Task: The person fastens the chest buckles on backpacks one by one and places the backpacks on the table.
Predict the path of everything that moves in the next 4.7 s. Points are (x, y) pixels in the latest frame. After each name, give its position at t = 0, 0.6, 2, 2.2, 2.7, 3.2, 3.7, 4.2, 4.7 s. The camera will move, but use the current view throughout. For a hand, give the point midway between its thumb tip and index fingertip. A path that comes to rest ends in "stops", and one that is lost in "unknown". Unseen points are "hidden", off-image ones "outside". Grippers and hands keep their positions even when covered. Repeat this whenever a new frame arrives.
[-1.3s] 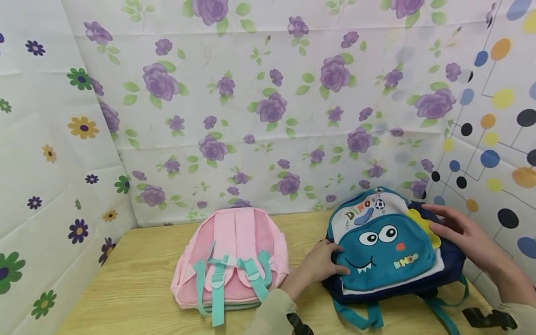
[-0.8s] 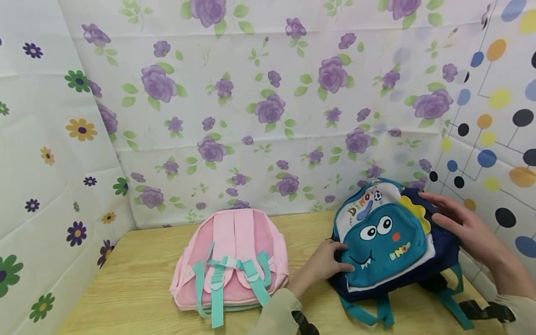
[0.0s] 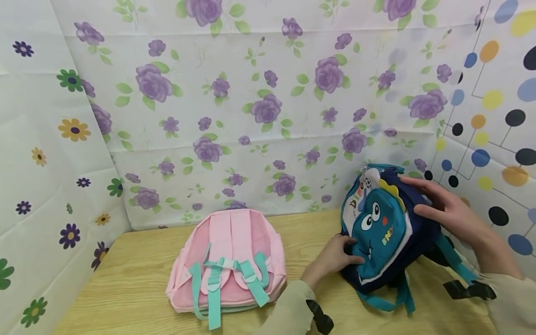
navy and teal dinosaur backpack: (389, 230) (388, 228) (369, 228) (363, 228) (354, 228) (346, 235) (335, 237) (333, 243) (337, 247)
left hand: (355, 248) (364, 247) (318, 197) (316, 197) (312, 200) (301, 204) (286, 220) (282, 235) (281, 247)
right hand: (400, 191) (383, 186) (353, 198) (347, 202) (334, 206) (317, 216) (300, 233) (293, 248) (292, 260)

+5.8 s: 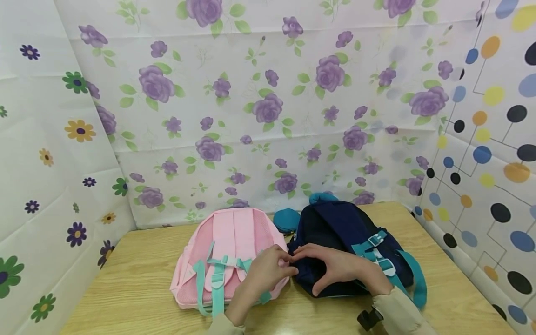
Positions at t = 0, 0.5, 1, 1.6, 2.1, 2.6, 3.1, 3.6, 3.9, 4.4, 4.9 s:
left hand: (293, 264) (293, 264) (303, 256) (337, 251) (354, 238) (367, 237) (373, 241) (368, 241) (358, 236) (345, 238) (337, 243)
right hand: (298, 271) (301, 257) (327, 236) (352, 226) (365, 223) (370, 223) (372, 222) (373, 224) (372, 225) (366, 233) (365, 243)

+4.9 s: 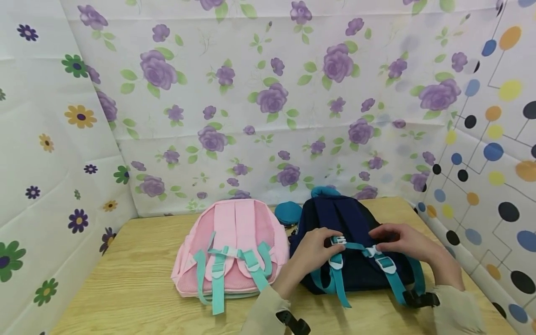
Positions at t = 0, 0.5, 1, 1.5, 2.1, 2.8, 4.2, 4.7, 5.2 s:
right hand: (367, 238) (367, 244) (365, 246) (363, 246) (367, 243) (369, 237) (354, 244) (362, 231) (368, 225)

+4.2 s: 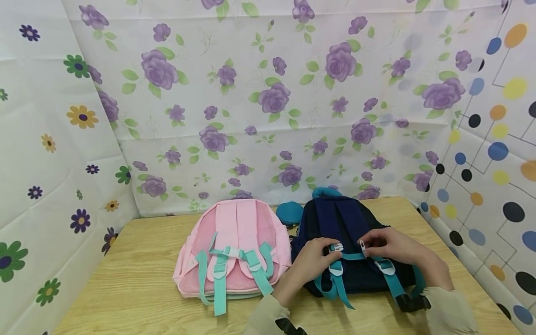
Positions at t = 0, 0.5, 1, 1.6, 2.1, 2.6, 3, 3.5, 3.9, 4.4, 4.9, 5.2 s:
right hand: (357, 245) (364, 232) (371, 226) (359, 230) (352, 234) (345, 241) stops

